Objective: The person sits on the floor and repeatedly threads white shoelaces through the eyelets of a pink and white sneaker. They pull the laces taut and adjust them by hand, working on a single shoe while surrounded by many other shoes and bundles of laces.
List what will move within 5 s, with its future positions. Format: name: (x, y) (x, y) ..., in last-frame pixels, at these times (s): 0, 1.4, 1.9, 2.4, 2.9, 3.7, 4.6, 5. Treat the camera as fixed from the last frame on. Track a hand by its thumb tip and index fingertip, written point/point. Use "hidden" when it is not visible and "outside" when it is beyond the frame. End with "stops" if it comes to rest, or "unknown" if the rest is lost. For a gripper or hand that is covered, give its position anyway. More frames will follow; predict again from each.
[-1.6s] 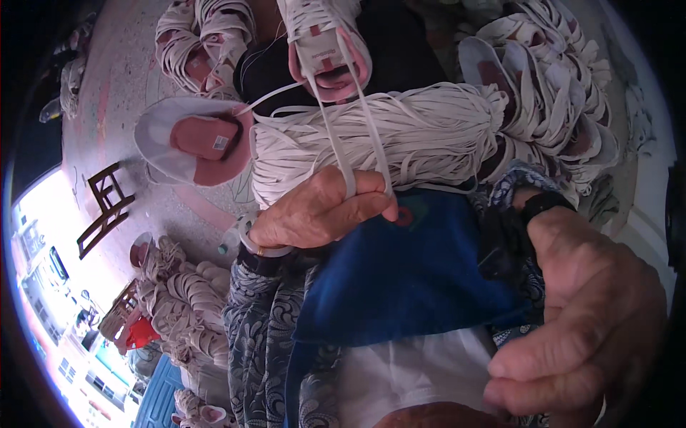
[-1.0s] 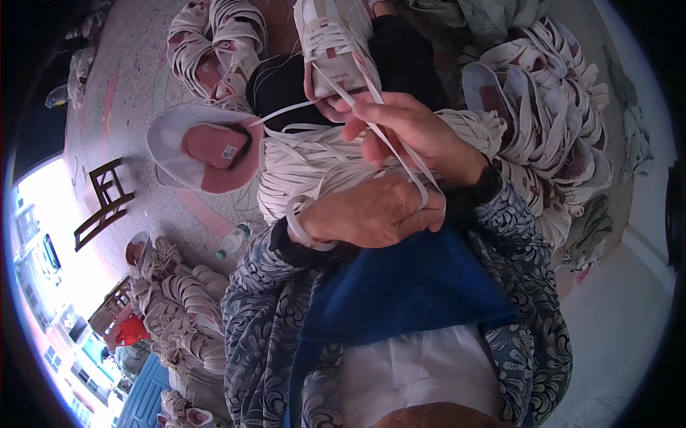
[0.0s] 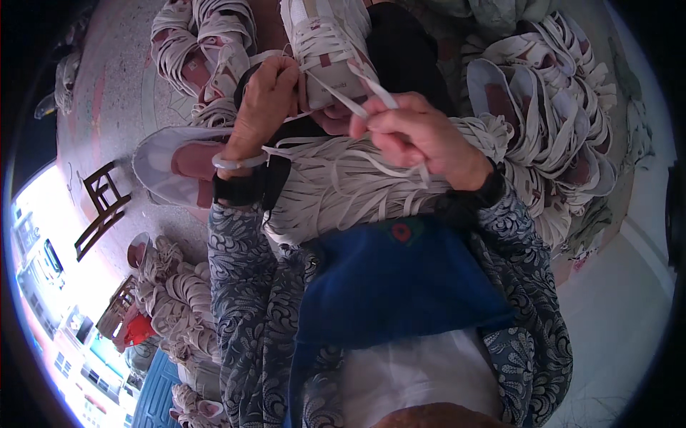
pink and white sneaker upper: (330, 56) (331, 67) stops
white shoelace: (359, 107) (341, 75) (320, 70) (333, 63) (333, 58) (331, 62) (329, 61) (325, 61)
left hand: (294, 68)/(298, 74) (221, 163)/(262, 169) (96, 275)/(99, 279) (214, 139)/(216, 119) (288, 87)/(286, 83) (296, 78)/(297, 79) (301, 90)/(297, 76) (297, 81)/(300, 74)
right hand: (377, 122)/(358, 139) (390, 74)/(375, 83) (443, 16)/(438, 19) (433, 20)/(430, 16) (416, 77)/(417, 73) (398, 73)/(399, 69) (366, 55)/(372, 49) (352, 65)/(362, 48)

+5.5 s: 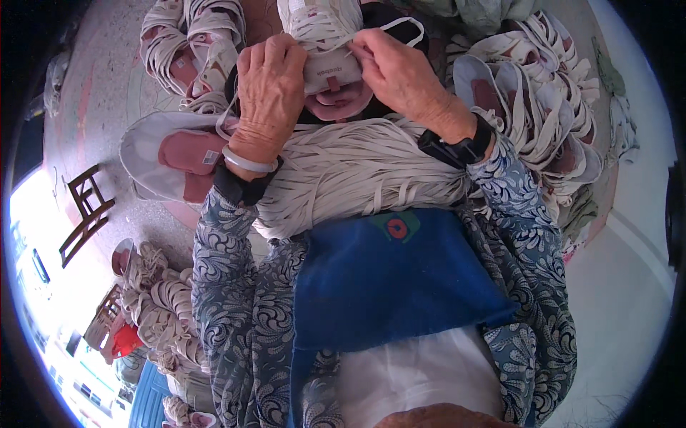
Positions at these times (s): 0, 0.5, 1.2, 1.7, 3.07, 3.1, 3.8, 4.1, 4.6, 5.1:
white shoelace: (325, 43) (322, 34) (318, 49) (363, 116) (358, 134) (358, 134) (341, 154) (328, 147) (339, 114) (354, 118)
left hand: (298, 64)/(304, 51) (303, 62)/(304, 53) (330, 116)/(329, 90) (311, 55)/(303, 47) outside outside (255, 54)/(265, 42) (337, 124)/(351, 140) (347, 144)/(354, 163) (376, 182)/(377, 208)
right hand: (357, 62)/(358, 47) (348, 64)/(349, 57) (359, 109)/(351, 117) (413, 166)/(405, 174) (379, 301)/(388, 283) (376, 306)/(387, 286) (343, 281)/(345, 272) (317, 271)/(308, 266) (417, 379)/outside (373, 127)/(358, 126)

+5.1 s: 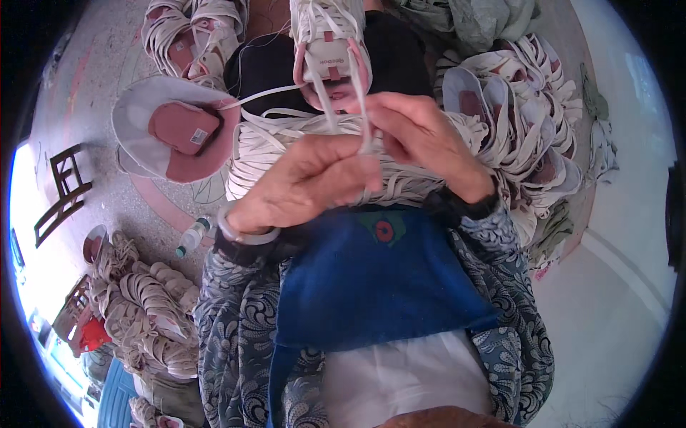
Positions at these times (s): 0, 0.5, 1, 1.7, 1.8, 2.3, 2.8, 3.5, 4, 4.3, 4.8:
white shoelace: (357, 102) (326, 33) (330, 40) (328, 32) (330, 34) (323, 33) (318, 34) (320, 31) (317, 29) (321, 28) (324, 27)
left hand: (376, 160)/(372, 189) (212, 21)/(237, 14) (266, 28)/(285, 29) (275, 47)/(288, 52) (268, 50)/(280, 56) (254, 57)/(263, 60) (271, 65)/(272, 60) (290, 57)/(284, 54) (298, 52)/(293, 50) (296, 51)/(292, 49) (292, 57)/(284, 54)
right hand: (373, 113)/(356, 113) (395, 18)/(371, 17) (409, 7)/(401, 5) (380, 46)/(381, 43) (384, 52)/(386, 50) (373, 62)/(384, 66) (360, 44)/(362, 39) (371, 64)/(376, 53) (373, 63)/(366, 53) outside (325, 71)/(328, 68)

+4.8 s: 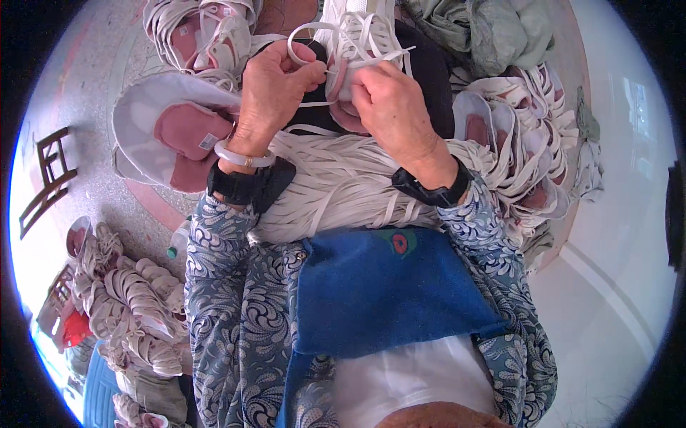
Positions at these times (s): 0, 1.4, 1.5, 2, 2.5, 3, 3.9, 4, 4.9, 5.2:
pink and white sneaker upper: (361, 62) (359, 48) (359, 48) (364, 48) (359, 39) (359, 52) (365, 47) (367, 58) hidden hidden
white shoelace: (359, 39) (353, 34) (352, 34) (358, 34) (360, 35) (356, 36) (352, 44) (345, 56) hidden hidden
left hand: (320, 66)/(310, 60) (317, 68)/(307, 68) (315, 69)/(305, 69) (330, 65)/(318, 63) (345, 73)/(330, 68) (357, 113)/(351, 107) (387, 113)/(374, 100) (368, 120)/(363, 103) (278, 115)/(274, 89) (325, 79)/(349, 28)
right hand: (355, 88)/(358, 84) (351, 84)/(355, 74) (351, 84)/(356, 74) (352, 84)/(355, 72) (351, 81)/(353, 69) (377, 18)/(380, 11) (407, 57)/(389, 46) (419, 59)/(391, 46) (377, 84)/(385, 52) (374, 90)/(389, 63)

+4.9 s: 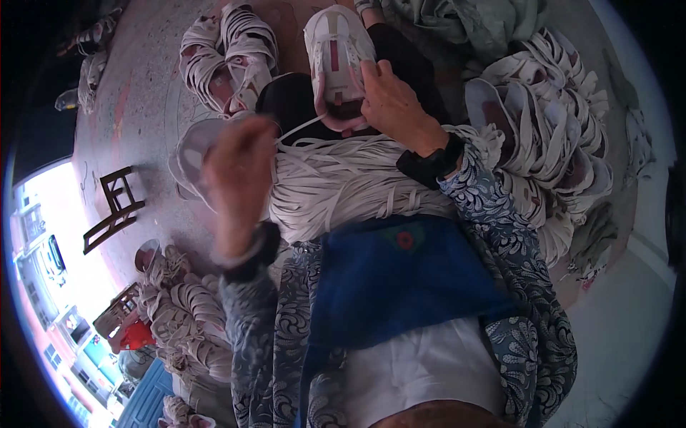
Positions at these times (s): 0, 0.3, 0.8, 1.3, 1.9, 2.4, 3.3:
left hand: (269, 140)/(261, 122) (321, 104)/(321, 58) (331, 98)/(328, 62) (285, 122)/(270, 89) (342, 103)/(333, 63) (422, 277)/(445, 226) (437, 348)/(500, 358)
right hand: (367, 96)/(363, 67) (366, 103)/(368, 75) (362, 94)/(363, 73) (363, 97)/(368, 75) (361, 87)/(368, 78) (499, 131)/(493, 128) (509, 125)/(505, 120)

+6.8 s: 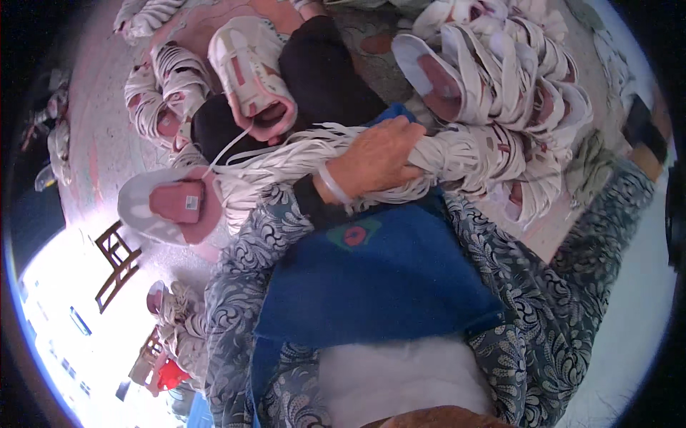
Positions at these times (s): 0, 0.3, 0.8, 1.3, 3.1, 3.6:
white shoelace: hidden (272, 52) (256, 106) (271, 109) (329, 91) (288, 107)
bundle of white shoelaces: (354, 166) (324, 172) stops
left hand: (419, 158)/(419, 123) (331, 111)/(349, 82) (132, 158)/(137, 140) (122, 172)/(139, 151) (209, 174)/(202, 176) (188, 119)/(201, 103)
right hand: outside outside (314, 23)/(309, 39) (360, 44)/(359, 37) unknown

